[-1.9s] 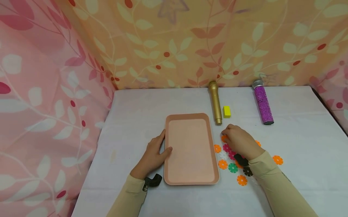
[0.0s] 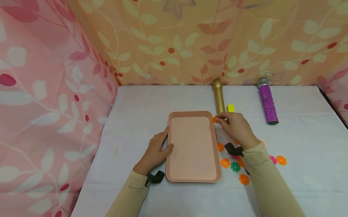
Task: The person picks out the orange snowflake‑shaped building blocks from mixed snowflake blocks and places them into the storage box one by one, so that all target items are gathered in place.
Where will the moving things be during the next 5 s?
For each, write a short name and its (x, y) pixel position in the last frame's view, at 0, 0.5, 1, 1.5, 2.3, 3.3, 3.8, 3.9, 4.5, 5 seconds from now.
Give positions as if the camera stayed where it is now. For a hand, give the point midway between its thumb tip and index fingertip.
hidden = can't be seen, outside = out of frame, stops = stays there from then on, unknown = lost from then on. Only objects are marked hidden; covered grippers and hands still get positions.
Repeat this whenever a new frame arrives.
orange snowflake block: (215, 120) (200, 116) (189, 115) (178, 116) (175, 120) stops
right hand: (216, 119) (201, 117) (190, 115) (178, 116) (177, 120) (177, 120) (176, 119) (176, 118) (185, 122) (206, 127)

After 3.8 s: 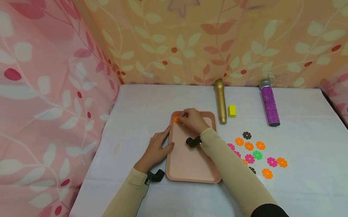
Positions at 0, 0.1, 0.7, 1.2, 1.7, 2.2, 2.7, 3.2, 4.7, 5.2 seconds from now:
orange snowflake block: (221, 147) (221, 147) (221, 147) (221, 147) (221, 147) (221, 147) (221, 146) (222, 147) (205, 124) (194, 122)
right hand: (178, 118) (178, 117) (186, 121) (207, 126) (220, 140) (220, 150) (220, 150) (222, 147) (208, 125) (197, 123)

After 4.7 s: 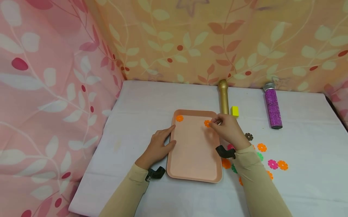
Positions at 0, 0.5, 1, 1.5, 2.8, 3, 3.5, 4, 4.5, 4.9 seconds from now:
orange snowflake block: (208, 124) (197, 121) (188, 120) (181, 122) stops
right hand: (211, 125) (200, 122) (190, 120) (182, 121) (181, 125) (181, 125) (183, 124) (182, 119) (187, 125) (192, 131)

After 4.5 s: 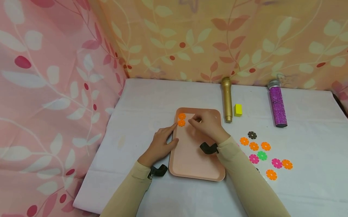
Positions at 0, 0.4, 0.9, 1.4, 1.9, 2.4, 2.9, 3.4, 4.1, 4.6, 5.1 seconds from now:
orange snowflake block: (229, 162) (229, 162) (229, 162) (229, 162) (229, 162) (230, 162) (230, 162) (230, 153) (220, 143) (207, 135) (193, 128)
right hand: (190, 123) (194, 130) (207, 137) (221, 144) (226, 159) (229, 165) (230, 163) (232, 154) (223, 142) (211, 135) (196, 129)

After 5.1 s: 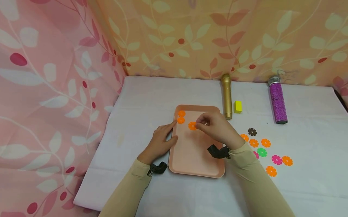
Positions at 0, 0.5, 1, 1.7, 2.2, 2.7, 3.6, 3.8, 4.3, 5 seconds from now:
orange snowflake block: (192, 126) (185, 124) (181, 127) stops
right hand: (196, 127) (187, 124) (184, 126) (184, 129) (184, 128) (185, 127) (187, 128) (190, 131) (205, 137) (227, 151)

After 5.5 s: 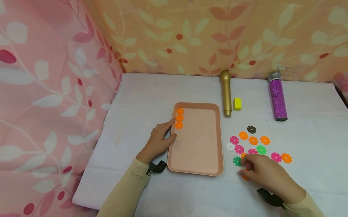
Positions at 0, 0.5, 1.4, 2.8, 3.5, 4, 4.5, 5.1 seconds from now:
orange snowflake block: (246, 176) (246, 174) (233, 161) (198, 132) (184, 126) (179, 130) stops
right hand: (240, 172) (243, 177) (234, 164) (201, 135) (185, 128) (181, 131) stops

